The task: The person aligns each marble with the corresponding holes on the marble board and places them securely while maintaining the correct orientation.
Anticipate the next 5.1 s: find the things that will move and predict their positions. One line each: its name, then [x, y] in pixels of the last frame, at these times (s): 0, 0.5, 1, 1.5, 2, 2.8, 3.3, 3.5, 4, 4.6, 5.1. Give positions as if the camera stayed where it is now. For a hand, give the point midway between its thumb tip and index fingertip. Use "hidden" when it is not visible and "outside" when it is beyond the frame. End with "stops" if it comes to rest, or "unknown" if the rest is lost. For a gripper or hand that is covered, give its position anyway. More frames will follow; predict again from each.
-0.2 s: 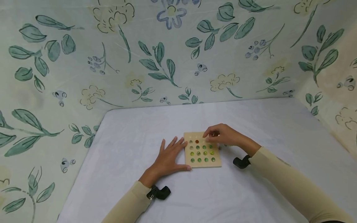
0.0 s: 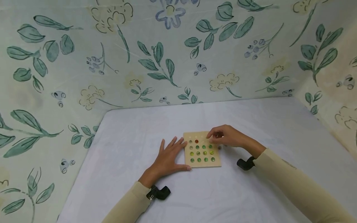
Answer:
dark red-brown glass marble: [219, 147] [219, 147] [219, 147] [220, 148] [220, 148] [220, 148] [219, 145] [217, 143] [210, 140] [203, 140] [203, 140]
right hand: [212, 141] [218, 144] [222, 148] [223, 150] [224, 150] [224, 151] [222, 147] [220, 144] [212, 141] [206, 141] [206, 141]

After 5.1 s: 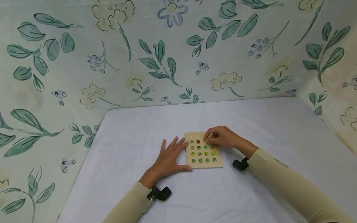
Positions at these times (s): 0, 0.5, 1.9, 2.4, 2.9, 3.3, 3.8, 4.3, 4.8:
right hand: [208, 142] [207, 142] [215, 142] [223, 144] [228, 146] [231, 147] stops

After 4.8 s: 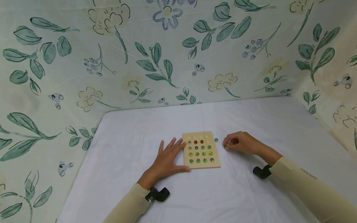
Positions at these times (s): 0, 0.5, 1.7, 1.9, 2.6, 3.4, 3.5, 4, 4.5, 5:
dark olive glass marble: [225, 146] [225, 146] [217, 140] [214, 140] [208, 140] stops
right hand: [228, 148] [228, 148] [220, 142] [217, 141] [210, 142] [210, 141] [210, 141] [210, 140] [217, 137] [222, 139]

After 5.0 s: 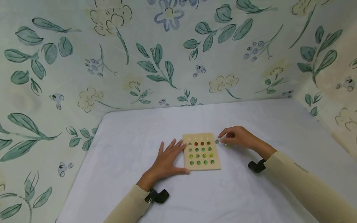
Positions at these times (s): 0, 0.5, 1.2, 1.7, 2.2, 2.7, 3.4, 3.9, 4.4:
clear glass marble: [225, 144] [225, 144] [226, 143] [226, 142] [226, 144] [226, 145] [225, 142] [218, 137] [208, 135]
right hand: [223, 141] [229, 143] [230, 144] [230, 143] [229, 145] [229, 145] [229, 144] [222, 138] [211, 136]

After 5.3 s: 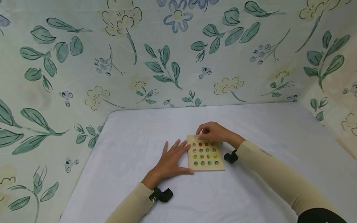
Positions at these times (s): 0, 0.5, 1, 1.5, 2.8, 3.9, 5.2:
right hand: [200, 137] [198, 138] [197, 139] [197, 139] [201, 137] [219, 138] [235, 142]

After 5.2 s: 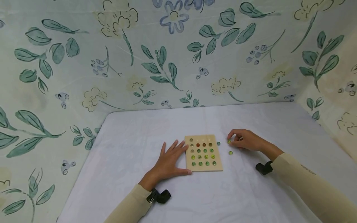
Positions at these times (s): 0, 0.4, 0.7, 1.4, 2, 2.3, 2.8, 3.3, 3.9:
yellow glass marble: [229, 142] [229, 142] [229, 142] [229, 143] [229, 142] [228, 139] [219, 137] [209, 135] [200, 137]
right hand: [232, 143] [232, 143] [232, 143] [232, 144] [232, 144] [231, 141] [221, 138] [212, 136] [203, 138]

